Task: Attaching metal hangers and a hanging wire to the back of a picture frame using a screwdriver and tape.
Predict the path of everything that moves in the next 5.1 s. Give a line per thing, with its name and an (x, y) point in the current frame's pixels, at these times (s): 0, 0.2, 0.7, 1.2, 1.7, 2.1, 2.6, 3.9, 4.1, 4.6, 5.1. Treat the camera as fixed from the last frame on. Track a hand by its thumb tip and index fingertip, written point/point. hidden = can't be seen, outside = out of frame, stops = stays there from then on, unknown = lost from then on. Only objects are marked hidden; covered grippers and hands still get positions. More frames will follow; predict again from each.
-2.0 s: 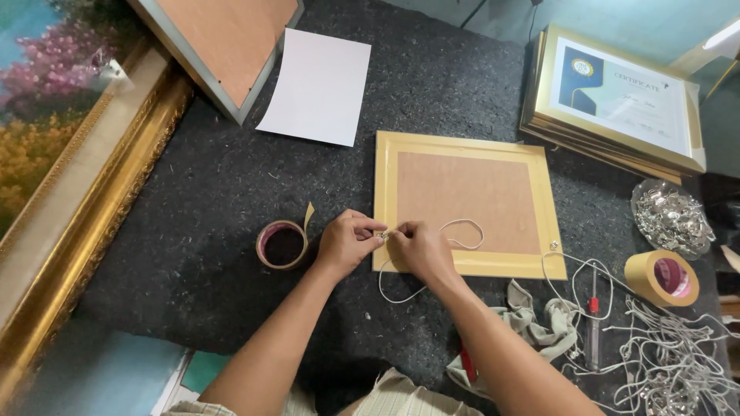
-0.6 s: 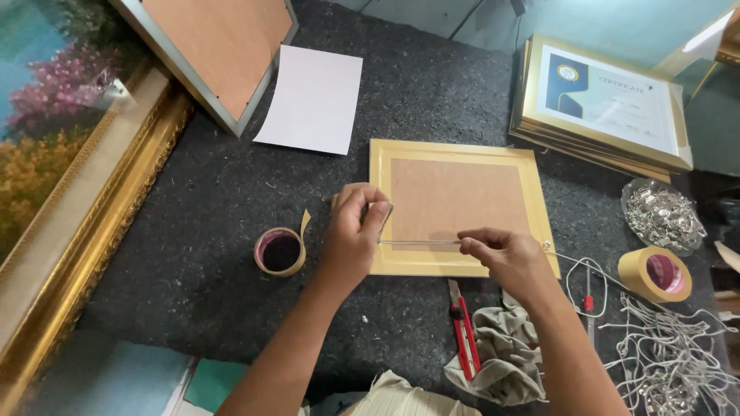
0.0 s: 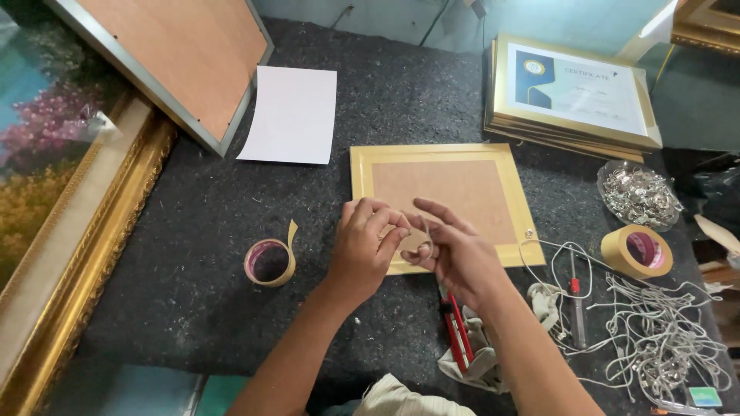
gold picture frame with taped brown backing: (442, 205) (442, 205) (446, 204) (427, 199) stops
white hanging cord: (421, 237) (407, 230) (498, 222) (503, 247) (514, 243) (519, 246) (510, 258) (505, 258) (505, 256) (506, 255) (538, 226)
left hand: (407, 228)/(404, 230) (388, 218)/(393, 209) (382, 261)/(367, 214) (499, 218)/(503, 215) (540, 219)/(538, 218) (537, 221)/(535, 216) (533, 223)/(535, 217) (532, 217)/(545, 215) (534, 220)/(539, 219) (534, 218)/(544, 218) (561, 200)/(567, 197)
right hand: (427, 232)/(416, 203) (416, 230)/(409, 204) (650, 187)/(651, 172) (584, 238)/(579, 229) (570, 239)/(564, 233) (562, 220)/(559, 211) (541, 229)/(551, 227) (544, 222)/(554, 218) (542, 223)/(553, 221) (544, 217)/(554, 214) (550, 209)/(550, 208)

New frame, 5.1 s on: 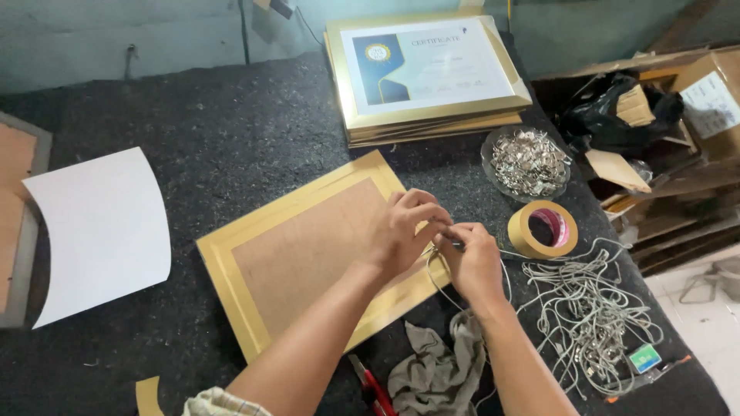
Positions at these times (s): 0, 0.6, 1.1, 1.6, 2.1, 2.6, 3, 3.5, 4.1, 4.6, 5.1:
gold picture frame with taped brown backing: (319, 250) (322, 270) (324, 267) (319, 263) stops
white hanging cord: (430, 266) (335, 321) (335, 312) (339, 322) (338, 316) (346, 309) (346, 307) (323, 316) (318, 328) stops
red utility knife: (375, 389) (375, 389) (375, 389) (375, 389) (375, 389) (375, 389) (375, 389) (375, 389) (375, 389) (375, 389) (392, 389)
left hand: (443, 227)/(447, 224) (383, 294)/(382, 293) (400, 293)/(398, 292) (421, 290)/(410, 285) (424, 283)/(418, 273) (414, 291)/(411, 291) (413, 286)/(409, 288) (393, 300)/(389, 301) (240, 414)/(215, 408) outside outside/(288, 397)
right hand: (436, 241)/(437, 235) (408, 291)/(411, 271) (412, 293)/(404, 288) (432, 310)/(421, 273) (420, 286)/(420, 277) (463, 269)/(452, 262) (463, 253)/(451, 258) (404, 294)/(403, 292) (364, 350)/(360, 325) outside outside

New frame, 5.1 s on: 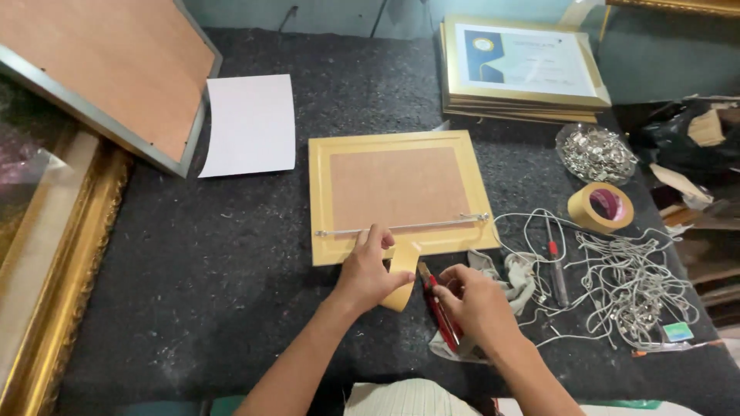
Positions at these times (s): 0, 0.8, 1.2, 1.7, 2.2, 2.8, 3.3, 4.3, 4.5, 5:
thin roll of tan tape: (397, 285) (398, 287) (395, 293) (393, 297) (392, 298) (395, 296) (389, 296) (417, 309) stops
red utility knife: (441, 310) (460, 268) (448, 275) (437, 273) (435, 270) (433, 268) (447, 282) (469, 289) stops
small strip of tan tape: hidden hidden hidden hidden hidden hidden hidden (524, 208) (500, 201) (489, 194)
left hand: (413, 276)/(389, 248) (408, 283)/(403, 255) (409, 287)/(408, 252) (411, 295)/(414, 252) (404, 300)/(409, 260) (408, 303)/(416, 255) (404, 304)/(414, 243) (465, 222)/(467, 210) (471, 215)/(471, 211) (472, 206)/(475, 202)
right hand: (436, 290)/(441, 287) (465, 282)/(450, 259) (455, 285)/(436, 265) (443, 280)/(425, 266) (444, 279)/(426, 259) (444, 280)/(425, 260) (462, 290)/(447, 274) (537, 204)/(536, 205) (505, 202)/(508, 197) (498, 190)/(496, 187)

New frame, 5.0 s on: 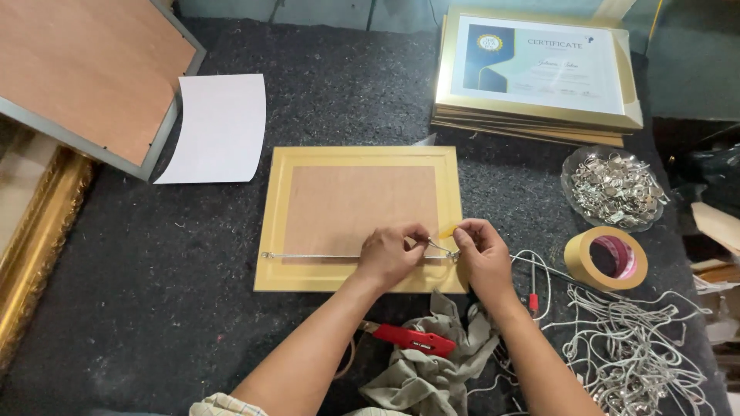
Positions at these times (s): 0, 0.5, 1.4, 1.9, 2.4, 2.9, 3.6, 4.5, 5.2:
small strip of tan tape: (447, 232) (446, 237) (436, 232) (437, 231) (436, 234) (436, 234) (429, 235) stops
right hand: (458, 229)/(458, 224) (458, 232)/(457, 230) (432, 242)/(440, 228) (429, 246)/(442, 226) (429, 244)/(447, 202) (429, 244)/(441, 203) (428, 247)/(428, 238) (427, 245)/(440, 226) (428, 246)/(429, 237)

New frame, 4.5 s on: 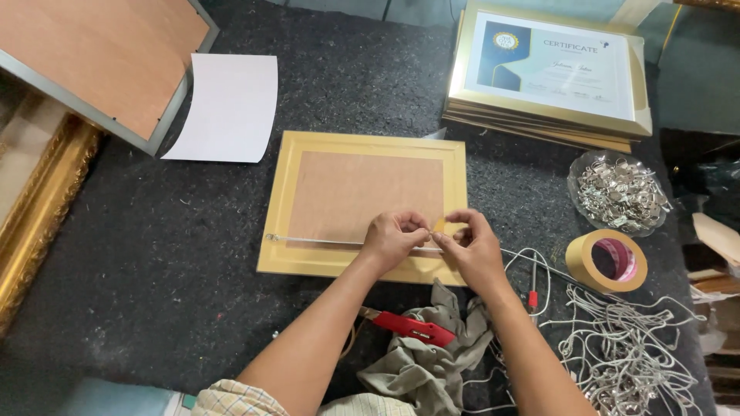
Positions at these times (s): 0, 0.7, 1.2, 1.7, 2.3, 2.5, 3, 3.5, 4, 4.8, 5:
small strip of tan tape: (438, 228) (437, 225) (423, 241) (426, 238) (428, 240) (427, 239) hidden hidden hidden (431, 244) (432, 246)
left hand: (426, 235)/(429, 231) (425, 235)/(428, 230) (414, 252)/(411, 248) (417, 242)/(411, 242) (420, 242)/(416, 238) (426, 242)/(425, 234) (420, 246)/(421, 239) (425, 239)/(422, 241) (421, 238)/(419, 239) (425, 242)/(417, 220) (424, 246)/(416, 223)
right hand: (434, 238)/(447, 220) (435, 239)/(437, 230) (432, 243)/(433, 234) (437, 240)/(434, 236) (437, 240)/(434, 237) (436, 241)/(435, 242) (434, 238)/(434, 245) (443, 240)/(431, 234) (437, 241)/(430, 228) (438, 246)/(439, 232) (440, 245)/(440, 231)

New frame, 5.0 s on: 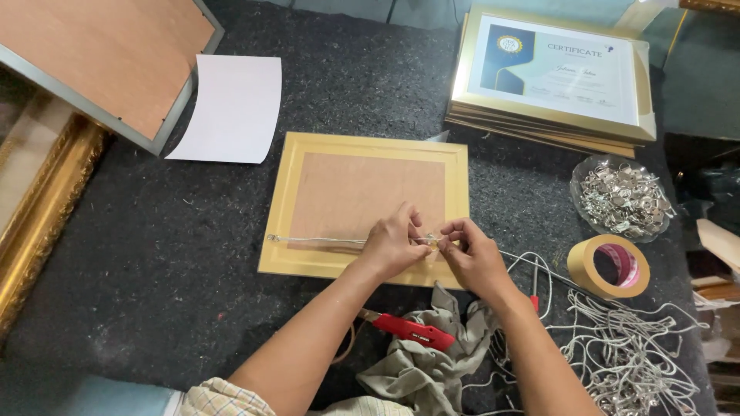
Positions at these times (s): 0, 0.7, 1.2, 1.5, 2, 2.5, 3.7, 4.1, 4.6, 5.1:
left hand: (426, 250)/(419, 226) (426, 253)/(424, 228) (427, 256)/(422, 234) (425, 254)/(422, 232) (426, 256)/(425, 236) (423, 255)/(425, 240) (422, 243)/(425, 245) (424, 243)/(430, 241) stops
right hand: (442, 249)/(442, 234) (434, 251)/(436, 246) (456, 238)/(455, 241) (451, 258)/(440, 240) (439, 255)/(440, 235) (441, 253)/(446, 234) (430, 256)/(430, 230) (428, 256)/(432, 227) (429, 256)/(433, 222) (438, 267)/(432, 234)

